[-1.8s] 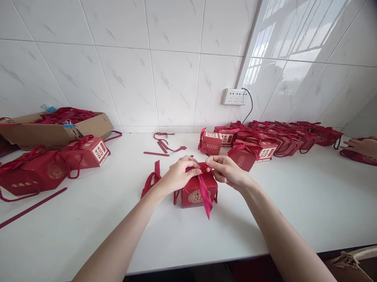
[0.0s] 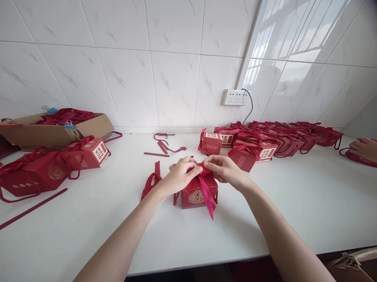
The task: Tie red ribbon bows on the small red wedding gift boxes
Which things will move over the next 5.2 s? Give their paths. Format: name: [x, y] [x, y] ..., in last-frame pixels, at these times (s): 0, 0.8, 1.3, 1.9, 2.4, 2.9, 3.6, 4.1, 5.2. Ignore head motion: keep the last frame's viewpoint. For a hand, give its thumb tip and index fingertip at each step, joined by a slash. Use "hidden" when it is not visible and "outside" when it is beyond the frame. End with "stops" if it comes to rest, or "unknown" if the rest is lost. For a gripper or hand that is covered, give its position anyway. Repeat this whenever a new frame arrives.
left hand: [203, 166]/[199, 179] [186, 155]/[184, 161] [188, 165]/[176, 173] [185, 169]/[177, 177] [184, 157]/[181, 179] [195, 178]/[182, 188] [193, 179]/[177, 195] [191, 169]/[182, 178] [196, 179]/[189, 179]
right hand: [202, 162]/[204, 169] [202, 163]/[212, 174] [205, 164]/[212, 174] [207, 166]/[215, 175] [215, 169]/[206, 157] [204, 190]/[197, 157] [207, 178]/[201, 159] [207, 162]/[205, 171] [224, 199]/[207, 155]

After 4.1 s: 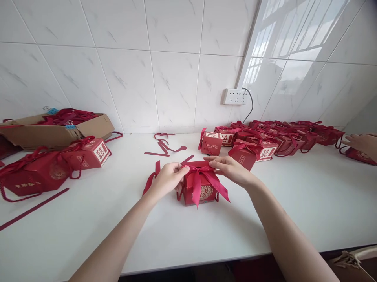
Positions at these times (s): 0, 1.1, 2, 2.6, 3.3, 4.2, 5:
red gift box with round gold emblem: [200, 185] [202, 185] [191, 166] [192, 167] [210, 192] hidden outside
left hand: [191, 168]/[182, 177] [196, 179]/[189, 179] unknown
right hand: [207, 162]/[205, 171] [224, 198]/[207, 154] [203, 182]/[199, 149] [204, 157]/[207, 166] [215, 217]/[230, 164] unknown

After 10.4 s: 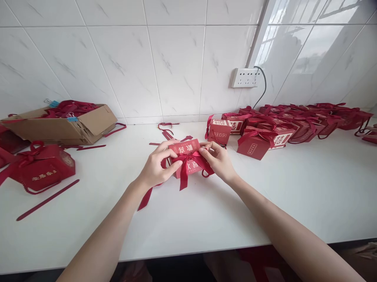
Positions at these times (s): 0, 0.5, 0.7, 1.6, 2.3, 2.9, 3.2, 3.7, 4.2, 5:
red gift box with cream character panels: [187, 158] [187, 157] [187, 158] [187, 159] [186, 159] [196, 152] [197, 152] [180, 159] [181, 160] [187, 155]
left hand: [180, 162]/[175, 164] [178, 155]/[168, 165] [177, 156]/[165, 167] [186, 162]/[181, 160] [181, 156]/[179, 142] [184, 164]/[180, 141] [185, 165]/[179, 142] [163, 151]/[169, 137] [182, 164]/[175, 141] [177, 151]/[173, 155]
right hand: [200, 148]/[206, 155] [202, 146]/[207, 154] [202, 145]/[206, 155] [197, 154]/[198, 144] [197, 163]/[192, 141] [208, 140]/[191, 152] [207, 140]/[188, 156] [187, 181]/[198, 136] [190, 174]/[196, 138] [196, 171]/[199, 135]

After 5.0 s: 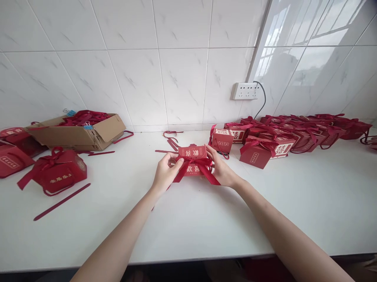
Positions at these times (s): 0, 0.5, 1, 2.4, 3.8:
red gift box with cream character panels: [193, 161] [194, 160] [194, 162] [192, 162] [195, 153]
left hand: [183, 158]/[179, 161] [186, 161]/[180, 159] [186, 159]/[180, 165] [178, 161]/[176, 161] [192, 171]/[189, 174]
right hand: [200, 177]/[203, 143] [220, 146]/[207, 152] [205, 157]/[214, 162] [205, 152]/[208, 160] [201, 168]/[207, 143]

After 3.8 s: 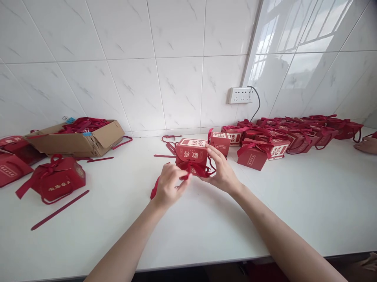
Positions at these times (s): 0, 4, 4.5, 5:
red hexagonal gift box with gold lettering: [58, 179] hidden [115, 160] [199, 153]
right hand: [199, 172]/[203, 147] [200, 230]/[195, 239] [201, 204]/[195, 206] [209, 152]/[202, 149]

